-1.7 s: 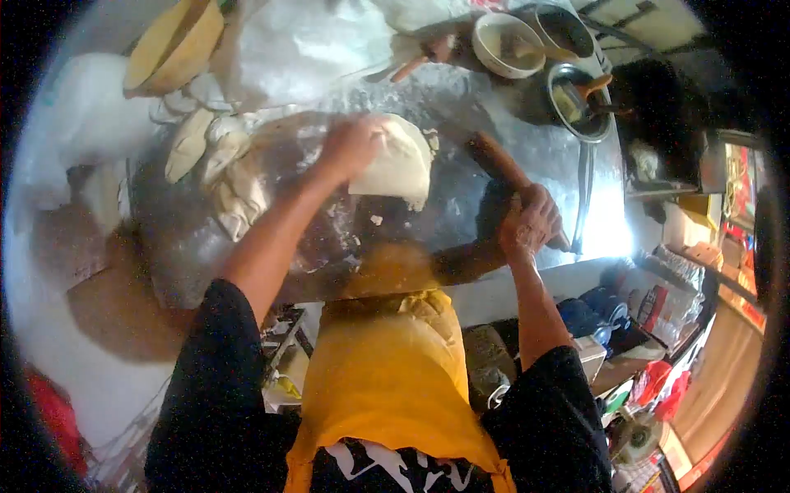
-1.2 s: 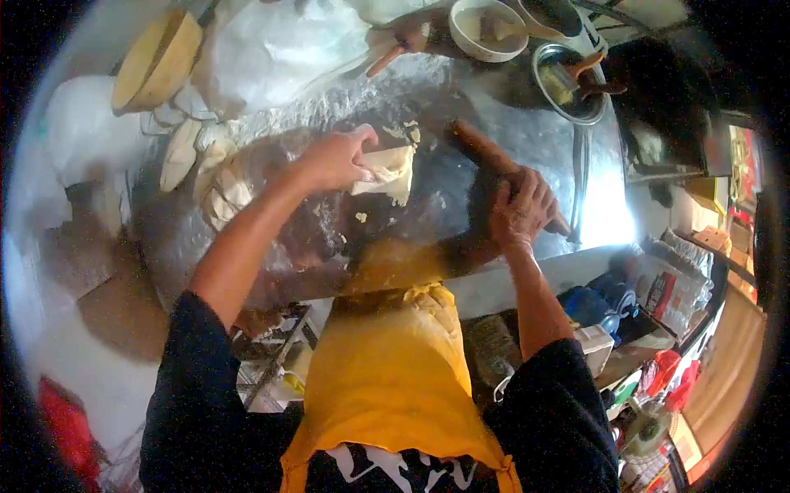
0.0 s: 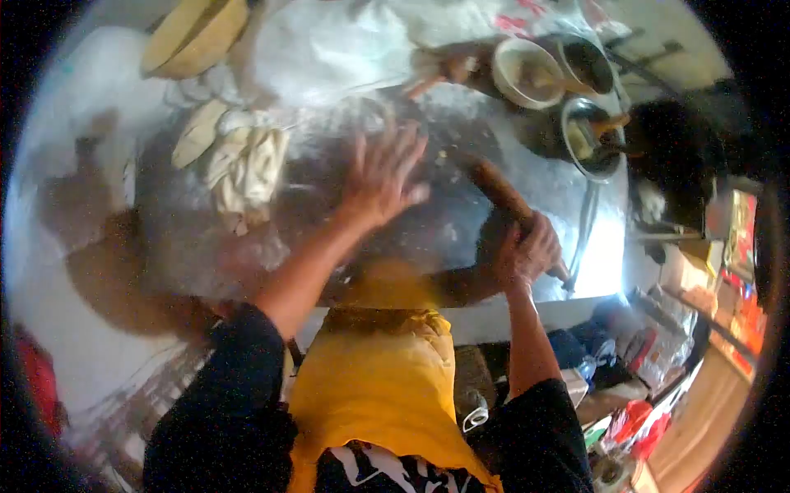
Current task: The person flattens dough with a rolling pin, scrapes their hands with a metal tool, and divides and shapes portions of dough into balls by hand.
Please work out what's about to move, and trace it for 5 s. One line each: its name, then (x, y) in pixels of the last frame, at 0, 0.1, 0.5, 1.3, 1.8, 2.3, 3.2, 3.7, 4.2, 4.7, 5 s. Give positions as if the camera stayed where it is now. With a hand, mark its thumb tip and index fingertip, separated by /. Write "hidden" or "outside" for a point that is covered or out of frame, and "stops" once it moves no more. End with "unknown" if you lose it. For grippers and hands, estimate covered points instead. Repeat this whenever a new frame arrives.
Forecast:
wooden rolling pin: (516, 212) (519, 215) (513, 216) (521, 216) (521, 217) (501, 236) (382, 225) (379, 241) (382, 242) (396, 236) (391, 296)
round dough portion: (237, 121) (237, 121) (237, 121) (255, 121) (402, 158) (367, 222) (368, 220) (373, 216) (373, 210) (372, 199) (374, 206)
left hand: (428, 172)/(416, 124) (409, 190)/(400, 148) (225, 166)/(212, 153) (264, 135)/(254, 108) (423, 189)/(404, 147) (429, 207)/(411, 165) (351, 199)/(350, 161) (358, 207)/(353, 165) (370, 233)/(360, 186) (378, 240)/(374, 196) (374, 173)/(379, 157)
right hand: (516, 226)/(539, 212) (517, 223)/(539, 211) (515, 227)/(537, 213) (518, 227)/(543, 217) (518, 231)/(540, 217) (518, 275)/(533, 257) (413, 219)/(438, 183) (410, 242)/(441, 209) (406, 252)/(437, 214) (421, 246)/(428, 212) (444, 303)/(437, 282)

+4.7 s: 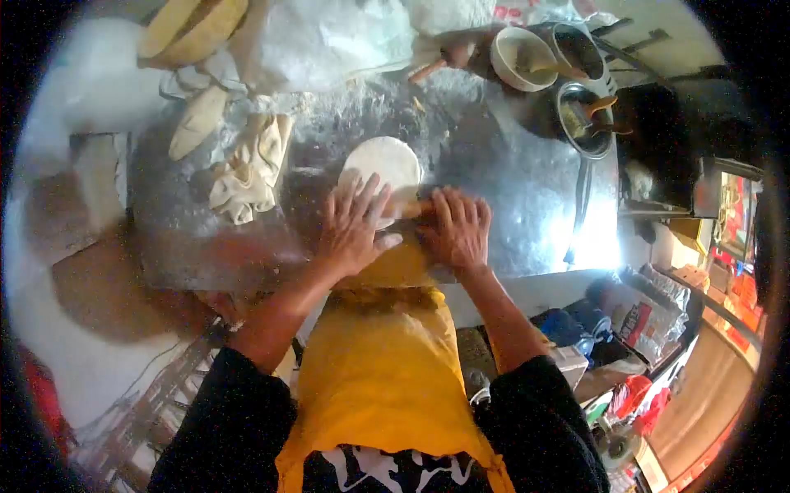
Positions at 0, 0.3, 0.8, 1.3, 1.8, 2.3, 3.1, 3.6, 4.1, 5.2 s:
wooden rolling pin: (407, 210) (402, 266) (400, 240) (411, 231) (411, 214) (417, 192) (409, 226) (534, 256) (502, 257) (410, 197)
round dough portion: (381, 176) (381, 183) (397, 189) (401, 192) (396, 207) (397, 201) (403, 188) (398, 198) (408, 185) (381, 232)
left hand: (390, 215)/(386, 172) (383, 150)/(387, 136) (365, 210)/(377, 200) (381, 168)/(384, 137) (386, 197)/(384, 152) (395, 164)/(383, 121) (395, 250)/(383, 204) (411, 153)/(404, 140) (410, 141)/(410, 131) (362, 298)/(368, 291)
right hand: (431, 219)/(438, 186) (455, 274)/(449, 253) (450, 272)/(451, 249) (454, 258)/(459, 232) (439, 213)/(468, 181) (443, 183)/(471, 149) (441, 249)/(451, 215) (521, 290)/(535, 278) (495, 298)/(511, 279) (394, 182)/(405, 145)

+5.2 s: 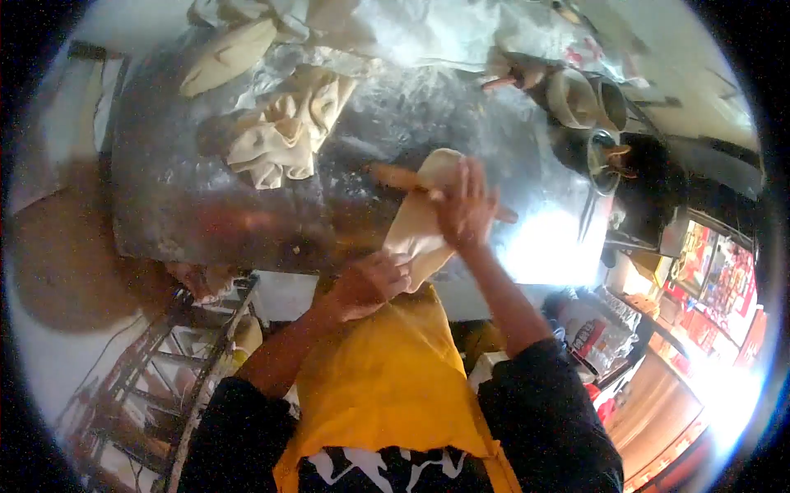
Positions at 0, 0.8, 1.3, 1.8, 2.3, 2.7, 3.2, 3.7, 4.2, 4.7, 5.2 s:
wooden rolling pin: (438, 191) (532, 229) (530, 226) (530, 235) (518, 191) (513, 184) stops
flattened dough sheet: (318, 108) (318, 108) (318, 108) (318, 108) (427, 104) (437, 104) (485, 132) (465, 134) stops
round dough portion: (422, 222) (440, 175) (452, 198) (463, 90) stops
pile of folded dough: (281, 138) (281, 138) (281, 138) (290, 134) (406, 110) (418, 95) (416, 105) stops
deep metal pot: (610, 105) (610, 105) (610, 105) (610, 105) (610, 105) (610, 105) (610, 105) (590, 105) (628, 195) (569, 179) (569, 179)
left hand: (401, 287)/(408, 280) (446, 142)/(450, 132) (439, 194)/(447, 177) (295, 194)/(275, 135) (409, 153)/(389, 114) (435, 142)/(428, 122) (486, 152)/(486, 128) (396, 183)/(382, 170) (407, 160)/(403, 147) (538, 129)/(571, 151) (528, 137)/(518, 133)
right hand: (444, 175)/(465, 144) (540, 238)/(553, 233) (538, 238)/(554, 231) (538, 247)/(551, 237) (485, 250)/(494, 231) (490, 280)/(507, 260) (612, 168)/(617, 161) (608, 120)/(612, 122) (640, 221)/(637, 218) (587, 240)/(566, 225) (565, 252)/(583, 241)

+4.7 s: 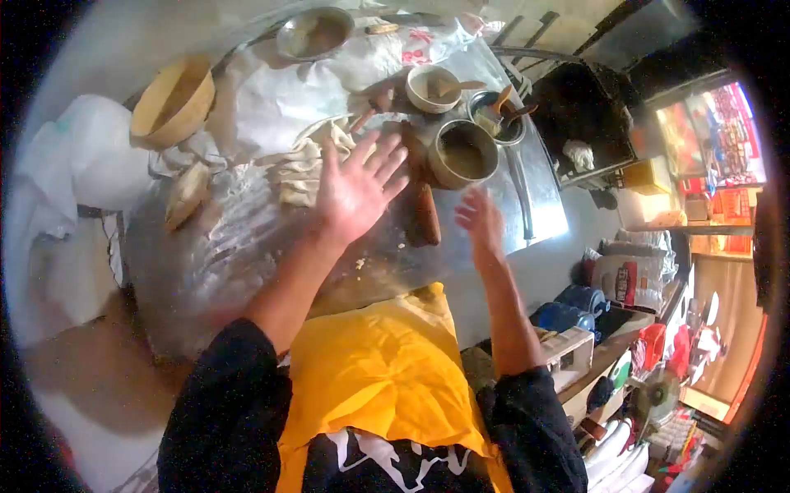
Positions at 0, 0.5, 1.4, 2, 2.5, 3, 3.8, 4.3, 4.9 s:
metal tongs: (521, 191) (521, 191) (405, 182) (369, 167) (353, 149) (357, 155) (378, 239) (419, 235) (416, 230)
left hand: (326, 143)/(379, 134) (354, 148)/(368, 147) (339, 134)/(393, 135) (270, 172)/(343, 162) (267, 170)/(328, 155) (308, 170)/(346, 165) (368, 238)/(365, 231) (385, 245)/(383, 241) (385, 239)/(384, 233)
right hand: (485, 188)/(471, 189) (461, 210)/(474, 191) (419, 243)/(426, 237) (383, 204)/(388, 205) (373, 215)/(376, 215) (382, 221)/(381, 221) (464, 176)/(410, 151) (460, 166)/(389, 148) (482, 176)/(415, 144)

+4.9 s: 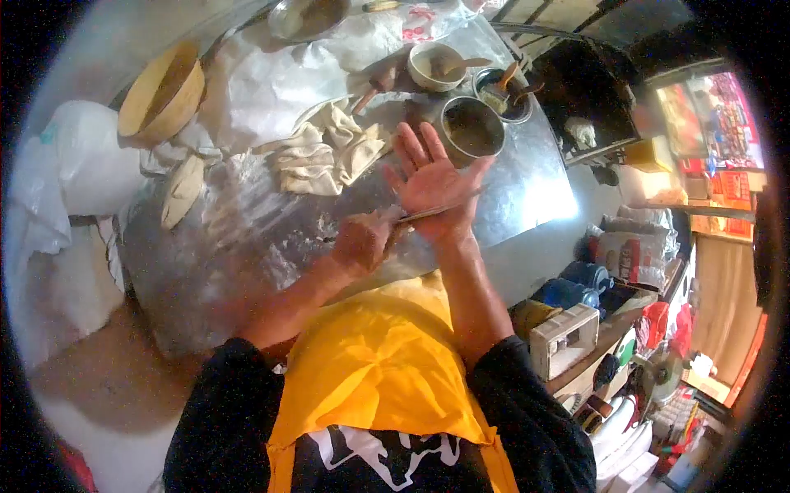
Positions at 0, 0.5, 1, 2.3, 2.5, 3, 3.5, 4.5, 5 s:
metal tongs: (426, 213) (404, 214) (328, 140) (512, 155) stops
left hand: (398, 225)/(396, 219) (402, 241)/(401, 233) (361, 144)/(366, 159) (416, 117)/(415, 87) unknown
right hand: (498, 157)/(427, 125) (504, 171)/(443, 137) (433, 210)/(428, 178) (546, 206)/(543, 194) (705, 296)/(719, 285) (673, 436)/(698, 420) (664, 436)/(690, 421) (647, 388)/(676, 370) (628, 381)/(665, 361)

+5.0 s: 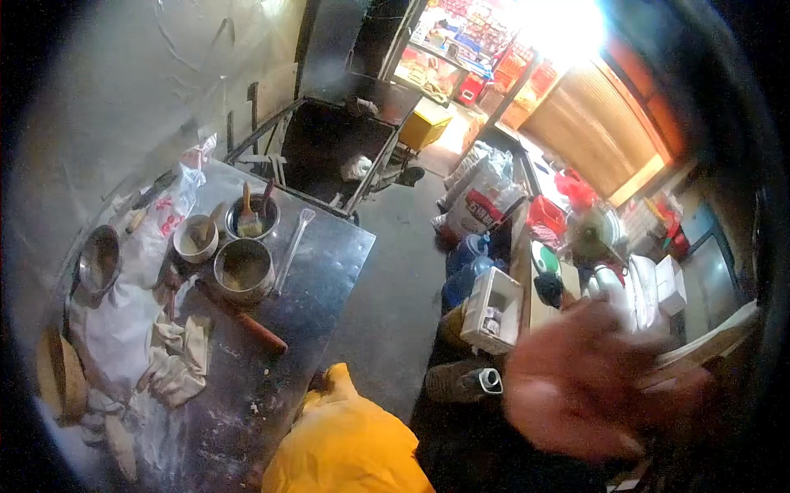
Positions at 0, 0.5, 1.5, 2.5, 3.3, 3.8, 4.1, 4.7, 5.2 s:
wooden rolling pin: (244, 319) (244, 319) (244, 319) (244, 319) (244, 319) (244, 319) (244, 319) (217, 309) (145, 288)
folded dough piece: hidden hidden hidden hidden (192, 390) (233, 366) (235, 374) (226, 399) (219, 397)
left hand: (235, 354)/(231, 314) (257, 331)/(259, 297) (254, 383)/(256, 342) (62, 391)/(50, 362) (181, 399)/(179, 404) (188, 376)/(183, 370) (233, 376)/(246, 373) (231, 404)/(232, 395) (217, 396)/(223, 393)
right hand: (456, 339)/(463, 287) (311, 348)/(308, 329) (334, 387)/(327, 377) (304, 376)/(297, 367) (239, 343)/(224, 324) (248, 369)/(248, 375) (241, 379)/(242, 379) (245, 343)/(252, 334) (154, 349)/(149, 336)

